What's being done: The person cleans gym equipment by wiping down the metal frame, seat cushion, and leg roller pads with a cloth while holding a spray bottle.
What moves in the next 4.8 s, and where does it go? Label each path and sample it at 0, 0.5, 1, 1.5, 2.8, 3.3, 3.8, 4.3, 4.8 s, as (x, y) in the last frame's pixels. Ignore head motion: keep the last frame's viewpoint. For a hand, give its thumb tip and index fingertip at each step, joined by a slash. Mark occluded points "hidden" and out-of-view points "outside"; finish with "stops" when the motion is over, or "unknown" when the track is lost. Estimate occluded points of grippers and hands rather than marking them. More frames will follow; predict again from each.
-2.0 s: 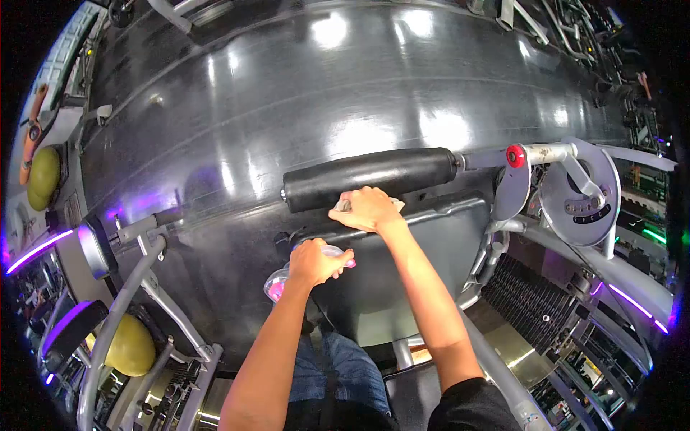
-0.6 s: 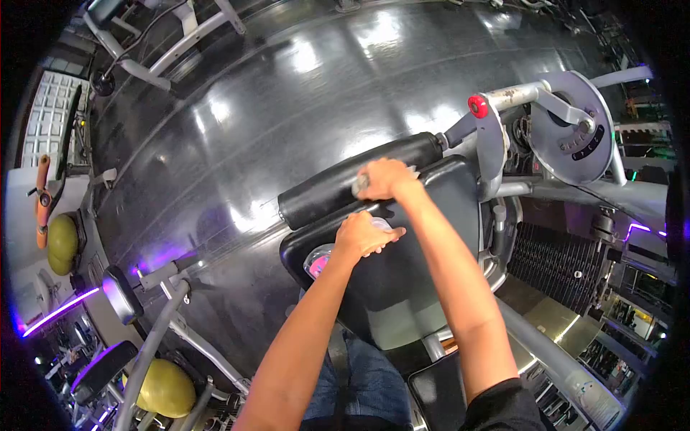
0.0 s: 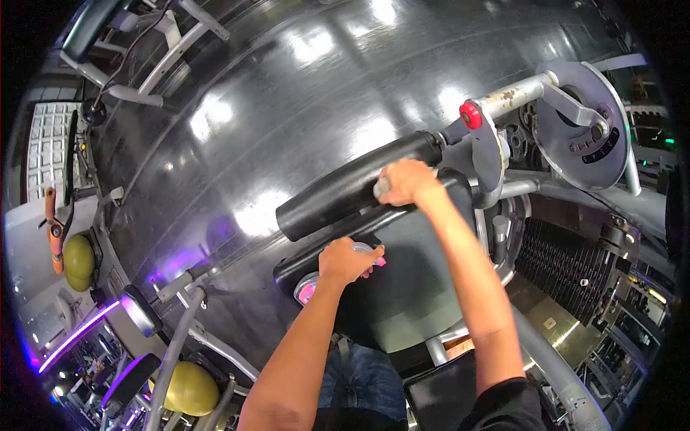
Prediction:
clear spray bottle with pink nozzle: (332, 272) (335, 273) (334, 271) (339, 273) (373, 247) (372, 245) (378, 246) (382, 246) (384, 249)
crumpled grey-beige cloth: (392, 184) (407, 184) (387, 203) (420, 177) (476, 192) (427, 160) (451, 160) (480, 214) (449, 216)
left hand: (381, 249)/(358, 259) (382, 248)/(368, 266) (380, 248)/(368, 265) (380, 246)/(374, 262) (427, 232)/(408, 242) stops
right hand: (384, 198)/(388, 180) (402, 198)/(401, 177) (385, 215)/(377, 196) (413, 187)/(412, 172) (471, 198)/(488, 172) (420, 167)/(425, 150) (444, 162)/(463, 153) (482, 205)/(485, 206) (440, 228)/(456, 210)

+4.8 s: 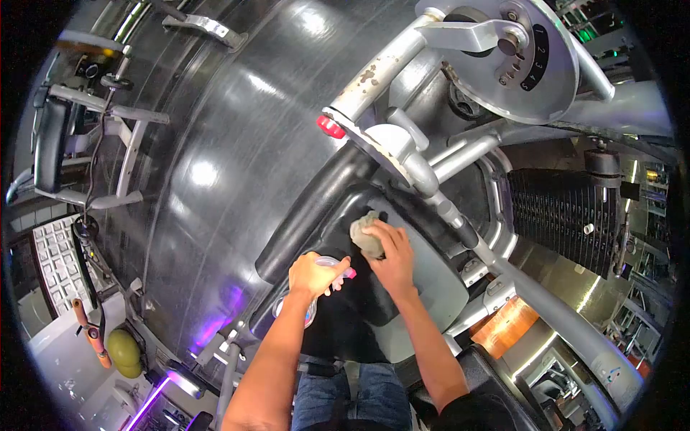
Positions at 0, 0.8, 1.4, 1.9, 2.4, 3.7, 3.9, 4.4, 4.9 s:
clear spray bottle with pink nozzle: (315, 287) (311, 286) (311, 293) (287, 282) (262, 295) (261, 287) stops
crumpled grey-beige cloth: (368, 234) (377, 236) (400, 242) (401, 238) (400, 239) (334, 263) (371, 234) (315, 283) (296, 300)
left hand: (349, 257)/(341, 276) (349, 257)/(341, 277) (343, 255)/(344, 273) (306, 246)/(307, 261) (288, 285)/(281, 281) (280, 283)/(267, 271) stops
right hand: (366, 247)/(368, 226) (371, 244)/(376, 224) (421, 222)/(400, 217) (423, 218)/(406, 216) (422, 219)/(407, 218) (329, 267)/(329, 251) (364, 234)/(372, 219) (318, 286)/(313, 267) (297, 305)/(287, 288)

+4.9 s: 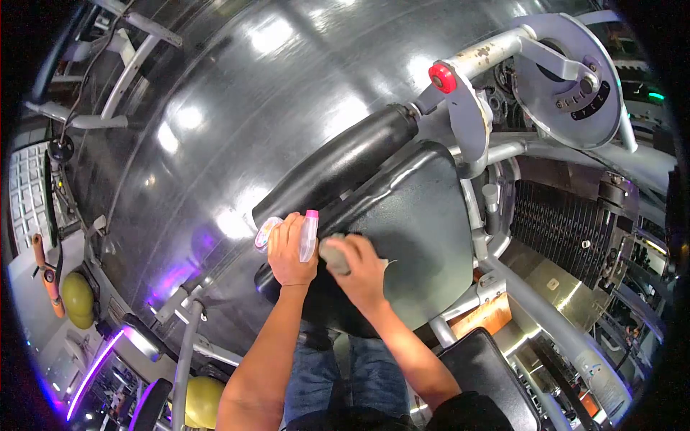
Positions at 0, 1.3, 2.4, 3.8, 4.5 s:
clear spray bottle with pink nozzle: (289, 235) (288, 239) (269, 321) (277, 325) (278, 323)
crumpled grey-beige cloth: (336, 254) (344, 242) (302, 279) (270, 291) (271, 306)
left hand: (311, 233)/(302, 215) (311, 237)/(297, 220) (271, 310)/(264, 302) (278, 312)/(264, 310) (277, 313)/(267, 309)
right hand: (331, 261)/(333, 238) (333, 245)/(339, 226) (299, 282)/(292, 268) (265, 296)/(259, 290) (282, 312)/(263, 303)

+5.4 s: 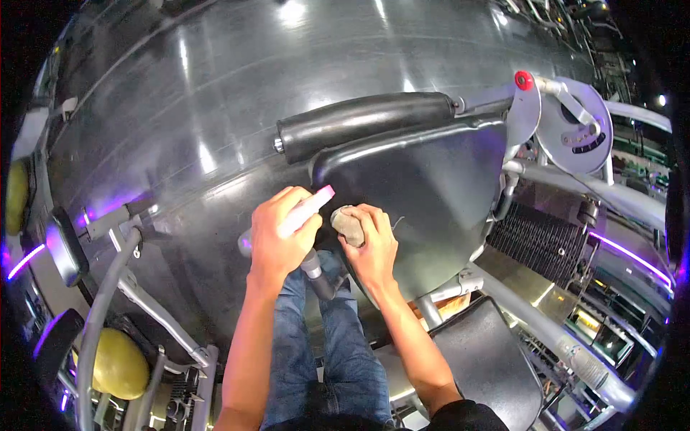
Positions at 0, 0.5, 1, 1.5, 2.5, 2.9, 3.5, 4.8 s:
clear spray bottle with pink nozzle: (280, 226) (317, 241) (353, 222) (402, 185) (418, 176) (419, 173) (421, 175) (472, 160)
crumpled grey-beige cloth: (348, 225) (427, 202) (369, 222) (402, 204) (478, 177) (463, 184) (487, 176) (510, 141)
left hand: (316, 214)/(312, 204) (349, 221)/(341, 224) (375, 187)/(374, 191) (456, 146)/(439, 159) (448, 145)/(432, 162) (447, 144)/(433, 164) (447, 143)/(432, 161) (492, 129)/(476, 149)
right hand: (342, 234)/(351, 209) (424, 195)/(436, 187) (368, 232)/(376, 205) (392, 208)/(406, 185) (471, 176)/(484, 169) (460, 187)/(469, 174) (481, 177)/(490, 168) (506, 136)/(513, 137)

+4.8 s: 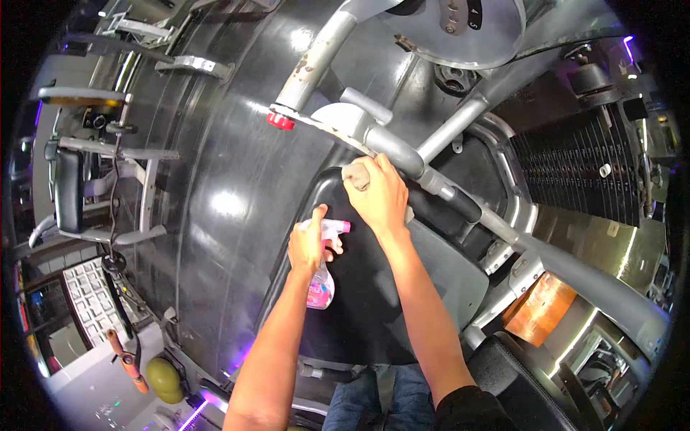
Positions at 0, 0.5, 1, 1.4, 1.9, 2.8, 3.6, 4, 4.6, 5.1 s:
clear spray bottle with pink nozzle: (321, 264) (321, 264) (321, 264) (322, 265) (321, 264) (321, 261) (309, 315) (291, 319) stops
crumpled grey-beige cloth: (359, 176) (382, 179) (429, 226) (405, 199) (413, 223) (383, 260) (398, 273) (364, 298) (351, 299) (337, 323)
left hand: (321, 203)/(339, 228) (322, 203)/(336, 230) (324, 204)/(338, 230) (322, 204)/(338, 229) (324, 203)/(338, 228) (327, 200)/(336, 219) (324, 275)/(324, 292) (309, 280)/(314, 293) (315, 285)/(317, 296) (316, 286)/(315, 294)
right hand: (349, 179)/(359, 165) (374, 174)/(385, 172) (419, 221)/(430, 213) (396, 200)/(408, 187) (407, 228)/(414, 209) (378, 267)/(386, 250) (394, 268)/(409, 259) (365, 308)/(365, 291) (350, 306)/(350, 292) (336, 329)/(337, 314)

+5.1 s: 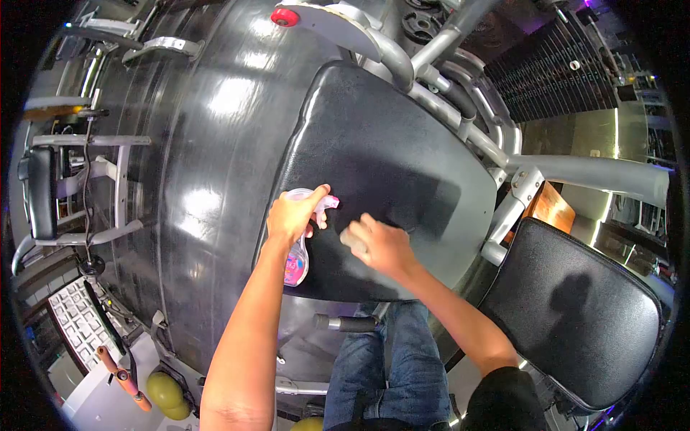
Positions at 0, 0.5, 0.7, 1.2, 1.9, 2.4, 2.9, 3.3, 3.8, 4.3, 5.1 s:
clear spray bottle with pink nozzle: (295, 237) (296, 238) (296, 238) (296, 237) (299, 235) (298, 247) (307, 331) (296, 333) (303, 327) stops
crumpled grey-beige cloth: (354, 239) (368, 228) (362, 248) (348, 265) (363, 268) (368, 255) (375, 253) (335, 287) (337, 263) (312, 286) (343, 308)
left hand: (327, 186)/(323, 204) (328, 186)/(326, 204) (329, 184)/(325, 204) (327, 185)/(321, 208) (325, 182)/(325, 212) (325, 194)/(322, 221) (313, 292)/(316, 306) (293, 308)/(291, 312) (288, 308)/(293, 309) (291, 301)/(292, 304) (291, 300)/(293, 303)
right hand: (353, 248)/(353, 226) (362, 235)/(369, 218) (360, 254)/(361, 238) (346, 270)/(348, 255) (359, 275)/(362, 260) (364, 258)/(364, 246) (367, 256)/(367, 246) (333, 292)/(329, 278) (331, 268)/(332, 255) (312, 289)/(298, 278) (352, 305)/(333, 300)

